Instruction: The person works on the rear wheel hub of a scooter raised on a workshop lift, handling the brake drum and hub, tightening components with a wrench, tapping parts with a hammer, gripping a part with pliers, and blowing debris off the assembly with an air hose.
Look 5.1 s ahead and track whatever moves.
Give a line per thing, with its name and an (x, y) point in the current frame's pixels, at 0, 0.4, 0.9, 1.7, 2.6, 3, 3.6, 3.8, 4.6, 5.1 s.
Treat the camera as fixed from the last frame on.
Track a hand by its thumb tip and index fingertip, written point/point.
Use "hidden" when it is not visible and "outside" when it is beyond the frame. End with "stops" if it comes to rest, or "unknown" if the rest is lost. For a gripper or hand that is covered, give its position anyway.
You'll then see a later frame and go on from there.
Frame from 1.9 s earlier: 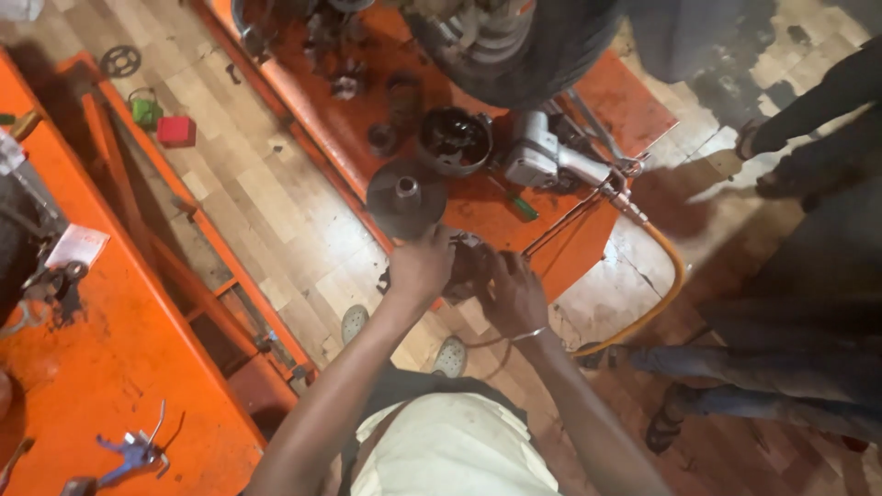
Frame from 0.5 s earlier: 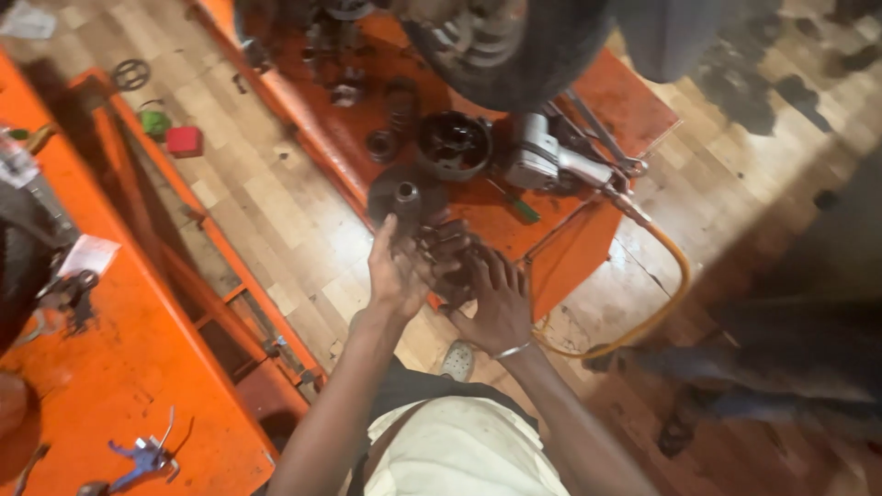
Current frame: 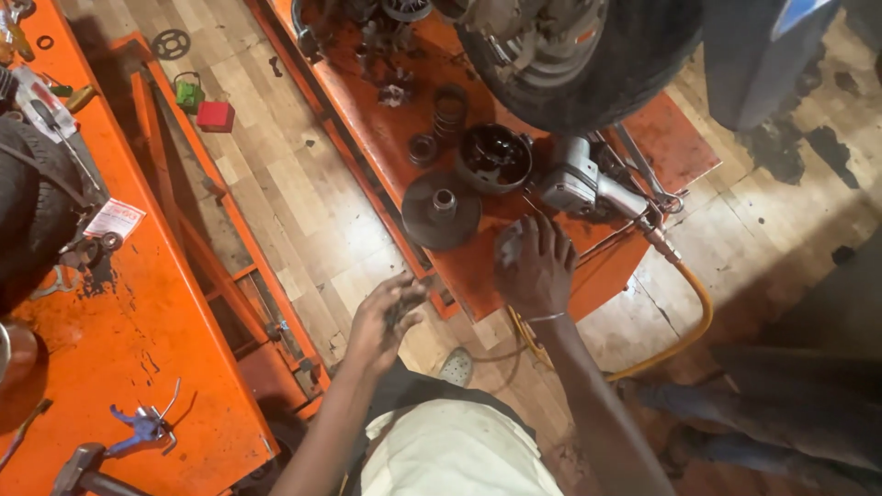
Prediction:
silver clutch plate ring: (525, 251) (533, 233) stops
dark pulley disc with shaft: (441, 209) (441, 209) (428, 216) (420, 197) (424, 209) (424, 209) (438, 231) (463, 248) (457, 244) (469, 258)
dark coil spring: (449, 112) (449, 112) (449, 112) (449, 112) (449, 112) (449, 112) (473, 131) (476, 139) (457, 158) (457, 158)
metal spring seat sleeve: (422, 147) (422, 147) (422, 147) (422, 147) (422, 147) (415, 147) (450, 167) (454, 195) (438, 207) (415, 185)
left hand: (395, 289)/(409, 277) (397, 241)/(409, 241) (364, 266)/(370, 271) (365, 22)/outside (284, 226)/(289, 226) (414, 141)/(404, 101) (469, 142)/(461, 117) (467, 167)/(462, 145) (449, 203)/(442, 176) (448, 260)/(438, 232)
right hand: (499, 263)/(527, 216) (450, 236)/(469, 202) (410, 209)/(440, 200) (410, 185)/(443, 177) (474, 178)/(472, 168) (514, 213)/(515, 206) (423, 229)/(445, 211) (441, 249)/(461, 238) (440, 230)/(459, 174) (671, 169)/(696, 160)

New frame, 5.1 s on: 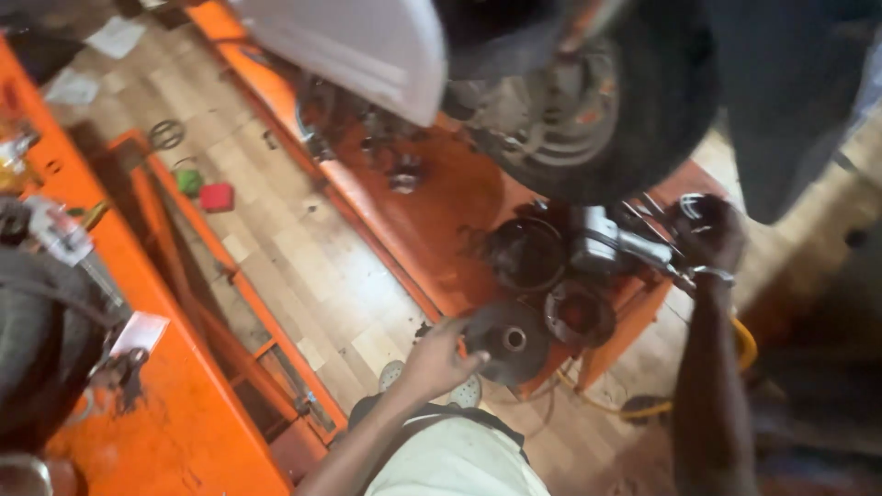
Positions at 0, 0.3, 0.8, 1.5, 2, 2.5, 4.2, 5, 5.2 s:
metal spring seat sleeve: (426, 265) (408, 254) (409, 181) hidden hidden hidden hidden hidden hidden
steel bowl: (30, 475) (30, 475) (30, 475) outside outside (152, 314) hidden hidden hidden
large impact socket: (693, 209) (669, 181) (618, 184) hidden hidden hidden hidden hidden hidden
stack of clutch shoes: (404, 175) (404, 175) (435, 213) (483, 270) (416, 250) (566, 260) hidden hidden hidden
left hand: (482, 350)/(465, 319) (422, 254)/(409, 235) (409, 181)/(410, 180) outside (64, 495)/outside (161, 342)/(164, 335) outside outside outside
right hand: (673, 212)/(694, 200) (661, 181)/(676, 168) (549, 288)/(554, 270) (456, 245)/(451, 253) (373, 229)/(366, 234) (536, 232)/(543, 228) (473, 192)/(470, 178) (201, 485)/(214, 491) (196, 476)/(218, 477)

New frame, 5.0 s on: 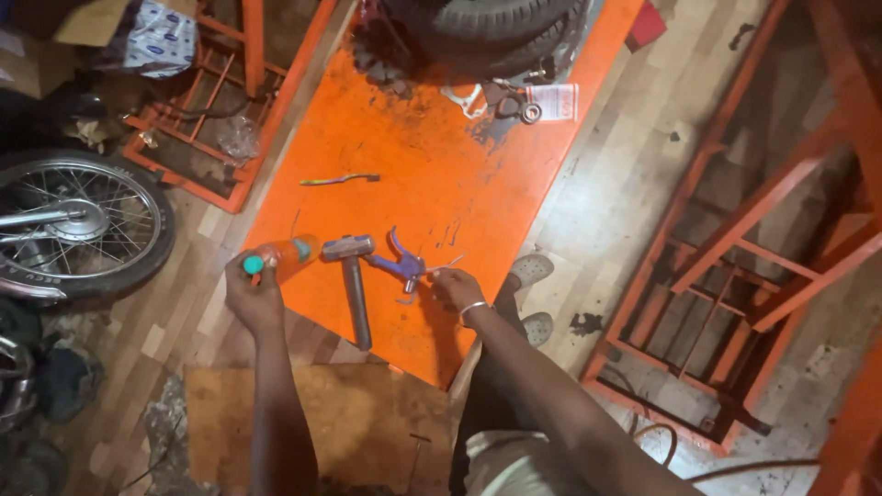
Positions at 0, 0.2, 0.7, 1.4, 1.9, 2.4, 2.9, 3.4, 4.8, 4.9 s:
orange bottle with teal cap: (281, 256) (261, 271) (411, 273) (552, 140) (562, 156) stops
blue air blow gun: (405, 266) (412, 254) (412, 254) (412, 254) (431, 249) (468, 240) (528, 270) (558, 284) (610, 321) (613, 324)
steel hammer: (353, 276) (353, 276) (353, 276) (353, 276) (353, 276) (353, 276) (353, 276) (353, 276) (383, 231) (382, 190)
slim chrome socket: (411, 284) (411, 284) (411, 284) hidden hidden hidden (457, 269) (510, 115) stops
left hand: (272, 263)/(249, 259) (253, 288)/(228, 279) (400, 291)/(383, 272) (462, 245)/(443, 224) (440, 272)/(423, 260) (471, 277)/(458, 246) (451, 289)/(439, 288) (442, 160)/(429, 179) (418, 242)/(401, 251) (416, 202)/(397, 215)
right hand: (433, 273)/(427, 279) (428, 255)/(429, 266) (442, 244)/(446, 252) (529, 159)/(549, 139) (547, 201)/(570, 184) (477, 224)/(462, 220) (527, 263)/(518, 262) (554, 284)/(548, 284) (612, 317)/(607, 317) (613, 318)/(605, 317)

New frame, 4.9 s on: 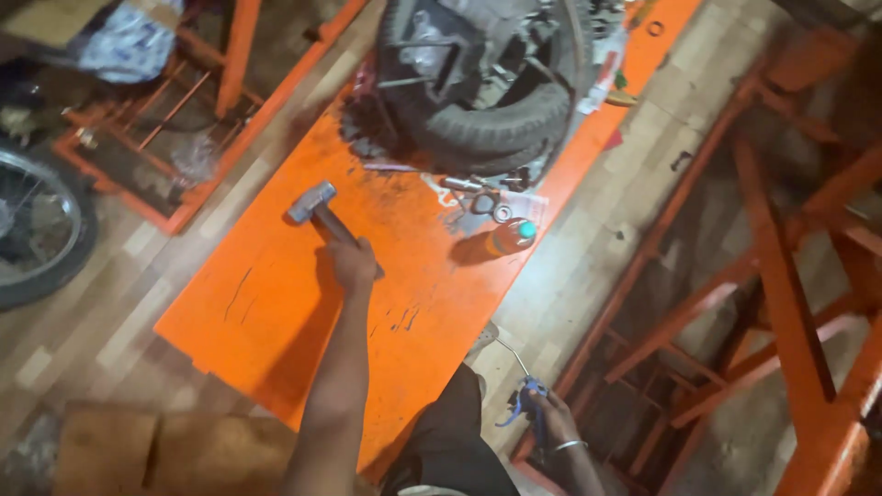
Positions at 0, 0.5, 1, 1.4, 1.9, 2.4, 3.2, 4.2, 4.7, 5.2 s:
blue air blow gun: (529, 397) (533, 395) (676, 423) outside (855, 441) (823, 426) (813, 430) stops
steel hammer: (328, 220) (381, 153) stops
left hand: (362, 237)/(341, 246) (457, 333)/(456, 331) (638, 396)/(627, 400) (749, 468)/(810, 455) (802, 427)/(825, 429) (776, 421)/(791, 401) (618, 486)/(619, 464) outside outside outside
right hand: (531, 390)/(525, 387) (538, 396)/(531, 391) (662, 423)/(684, 415) (728, 475)/(737, 492) outside outside outside outside unknown

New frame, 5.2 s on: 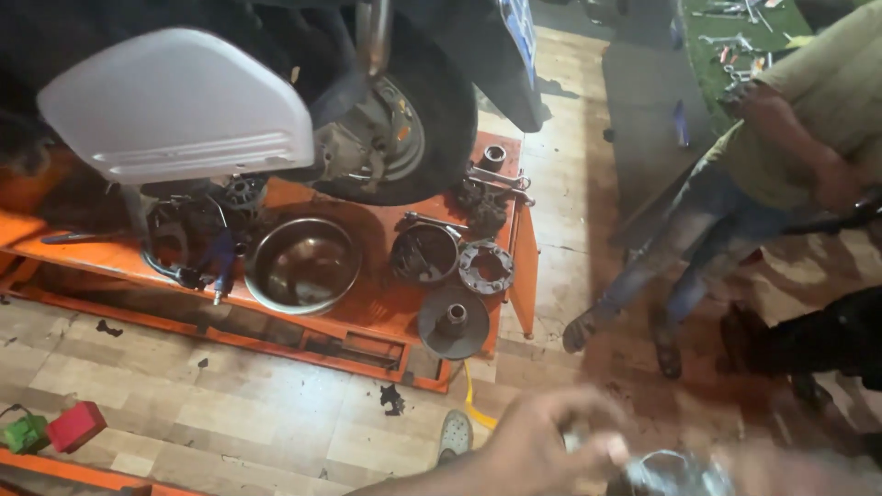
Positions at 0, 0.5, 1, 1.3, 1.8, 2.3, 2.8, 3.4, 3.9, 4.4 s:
blue air blow gun: (220, 252) (220, 252) (220, 252) (220, 252) (220, 252) (213, 242) outside hidden outside outside
silver pneumatic impact wrench: (675, 477) (565, 194) (454, 198) (410, 203) stops
yellow air hose: (477, 412) (421, 468) (410, 483) (386, 476) (365, 478) (348, 480) (299, 446) (246, 444) outside (238, 495)
left hand: (619, 452)/(621, 433) (237, 495)/(276, 461) outside outside/(239, 489) unknown
right hand: (802, 474)/(817, 443) (561, 224)/(577, 205) (421, 238)/(416, 225) (355, 321)/(342, 309) (176, 241)/(172, 208) (217, 228)/(230, 219) (93, 333)/(97, 303) outside outside outside

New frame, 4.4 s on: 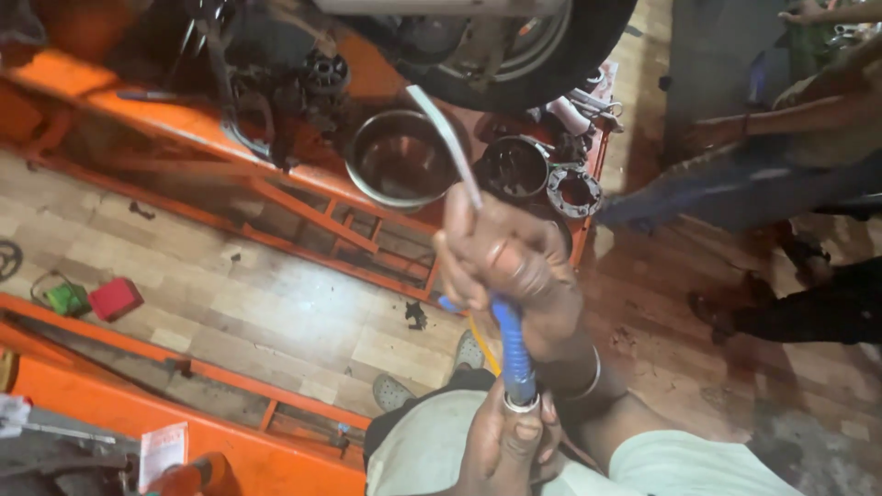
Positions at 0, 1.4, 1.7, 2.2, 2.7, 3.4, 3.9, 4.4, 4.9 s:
metal spring seat sleeve: hidden hidden hidden hidden hidden hidden (426, 307) outside (179, 473)
orange bottle with teal cap: (186, 481) (186, 481) (186, 481) (186, 481) (186, 481) (186, 481) (186, 481) outside hidden
blue air blow gun: (504, 314) (752, 323) (834, 363) (619, 247) (623, 238) stops
yellow air hose: (485, 351) (676, 367) (727, 375) (639, 194) (511, 283) stops
left hand: (524, 424)/(543, 407) (380, 342)/(371, 337) (406, 375)/(397, 370) (399, 354)/(388, 346) (385, 383)/(381, 379) (418, 344)/(418, 337) (457, 319)/(421, 288) (250, 479)/outside (208, 463)/(162, 470)
right hand: (501, 261)/(475, 292) (723, 343)/(733, 345) (770, 361)/(791, 374) (592, 254)/(589, 258) (595, 292)/(605, 285) (523, 157)/(518, 145) (441, 302)/(437, 297) (431, 362)/(418, 350) (348, 368)/(341, 350)

